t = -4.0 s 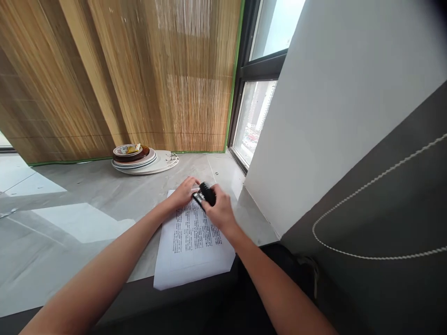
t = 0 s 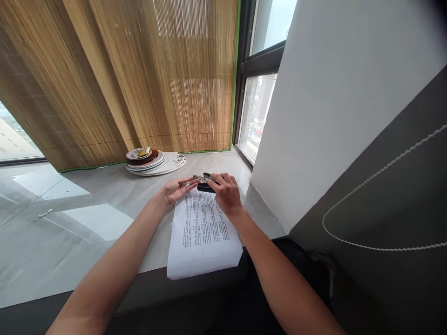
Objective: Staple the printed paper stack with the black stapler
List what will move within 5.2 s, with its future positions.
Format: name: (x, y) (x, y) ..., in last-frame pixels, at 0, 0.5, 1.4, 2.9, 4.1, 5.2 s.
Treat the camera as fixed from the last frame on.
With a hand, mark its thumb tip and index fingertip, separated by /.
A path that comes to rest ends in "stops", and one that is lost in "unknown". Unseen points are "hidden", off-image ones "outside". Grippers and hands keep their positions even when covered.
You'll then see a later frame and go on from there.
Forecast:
black stapler: (207, 182) (206, 202) (207, 203) (211, 192) (212, 190) (219, 184)
left hand: (188, 181)/(194, 176) (197, 176)/(196, 172) (174, 183)/(177, 180) (202, 184)/(202, 179) (205, 195)/(206, 190) (211, 187)/(209, 183)
right hand: (215, 186)/(206, 183) (203, 196)/(204, 189) (230, 181)/(231, 177) (213, 198)/(216, 195) (213, 196)/(215, 192) (218, 191)/(218, 184)

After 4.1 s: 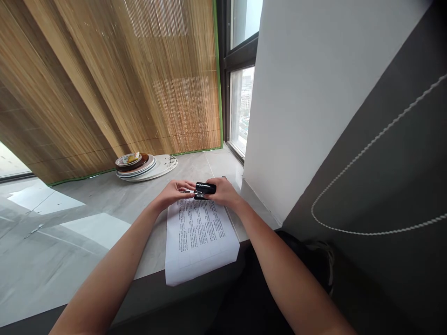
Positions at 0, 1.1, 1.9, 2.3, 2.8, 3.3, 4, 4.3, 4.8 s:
black stapler: (205, 190) (211, 184) (222, 181) (222, 182) (221, 181) (219, 183) (218, 182) (217, 183) (219, 178)
left hand: (196, 196)/(197, 191) (201, 187)/(200, 184) (208, 200)/(215, 192) stops
right hand: (205, 196)/(206, 192) (208, 191)/(209, 184) (217, 185)/(212, 175) (216, 184)/(209, 178) (215, 183)/(207, 178) (215, 184)/(206, 180) (215, 183)/(206, 180) (215, 184)/(206, 182) (223, 179)/(215, 168)

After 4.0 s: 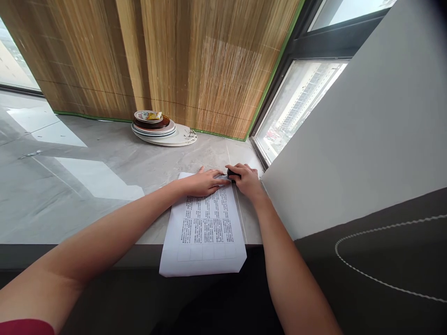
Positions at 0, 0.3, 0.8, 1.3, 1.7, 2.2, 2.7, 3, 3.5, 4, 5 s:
black stapler: (233, 174) (231, 174) (236, 170) (211, 184) (227, 194) (227, 194) (227, 194) (212, 191) (216, 188) (216, 186) (216, 179)
printed paper stack: (205, 224) (205, 224) (205, 224) (205, 224) (205, 224) (159, 225) (202, 222) stops
left hand: (219, 188)/(230, 185) (219, 188)/(230, 185) (219, 187)/(228, 185) (183, 147)/(186, 150) (175, 142)/(169, 147) (120, 126)/(121, 140) (183, 149)/(178, 155) (193, 185)/(201, 181) (199, 194)/(200, 181) (199, 192)/(194, 171) (169, 172)/(169, 167)
right hand: (232, 174)/(224, 167) (232, 175)/(223, 169) (243, 173)/(239, 159) (215, 191)/(214, 183) (232, 175)/(235, 168) (172, 169)/(176, 163) (213, 174)/(208, 171) (207, 187)/(211, 179) (224, 178)/(215, 176) (233, 178)/(223, 178) (213, 187)/(214, 176)

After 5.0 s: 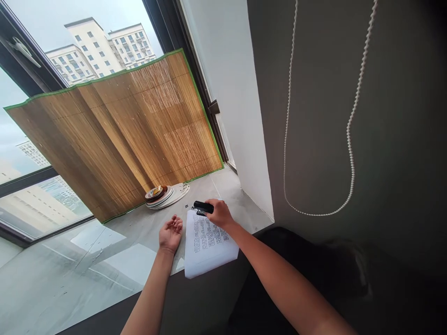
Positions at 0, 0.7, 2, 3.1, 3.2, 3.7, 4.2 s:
black stapler: (204, 207) (208, 216) (208, 216) (204, 215) stops
left hand: (176, 220)/(174, 217) (188, 228)/(188, 214) (183, 212)/(182, 210) (188, 215)/(189, 211) stops
right hand: (206, 213)/(203, 207) (189, 228)/(185, 234) (226, 191)/(224, 191) (205, 221)/(203, 216) stops

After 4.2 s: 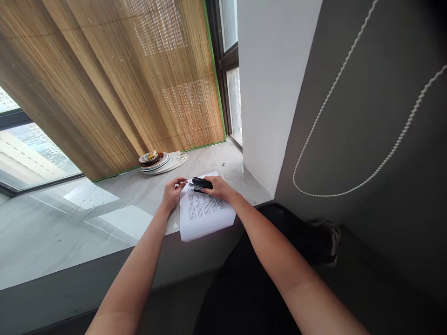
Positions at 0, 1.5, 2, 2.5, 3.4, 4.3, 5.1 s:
black stapler: (202, 184) (206, 182) (205, 186) (225, 167) (226, 167) (222, 169) (221, 169)
left hand: (187, 182)/(188, 180) (194, 187)/(197, 185) (196, 189)/(191, 182) (195, 183)/(195, 182) (213, 187)/(220, 176) (214, 188)/(221, 177) unknown
right hand: (202, 190)/(200, 185) (205, 185)/(203, 178) (207, 189)/(201, 182) (225, 169)/(222, 162) (228, 168)/(220, 163) (228, 168)/(216, 164) (227, 169)/(216, 166)

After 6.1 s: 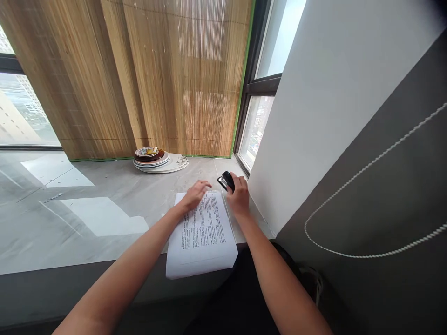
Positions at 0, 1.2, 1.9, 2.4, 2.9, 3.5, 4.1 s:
black stapler: (226, 181) (171, 209) (171, 209) (198, 199) (203, 197) (200, 201) (198, 203)
printed paper stack: (201, 234) (156, 241) (197, 236) stops
left hand: (205, 188)/(210, 187) (122, 173)/(118, 182) (171, 180)/(169, 186) (190, 196)/(193, 200) (194, 189)/(199, 192) (185, 198)/(190, 194) (185, 194)/(188, 194)
right hand: (228, 188)/(227, 175) (168, 194)/(170, 187) (200, 192)/(196, 187) (199, 208)/(202, 205) (205, 203)/(202, 197) (206, 209)/(201, 200) (214, 194)/(206, 192)

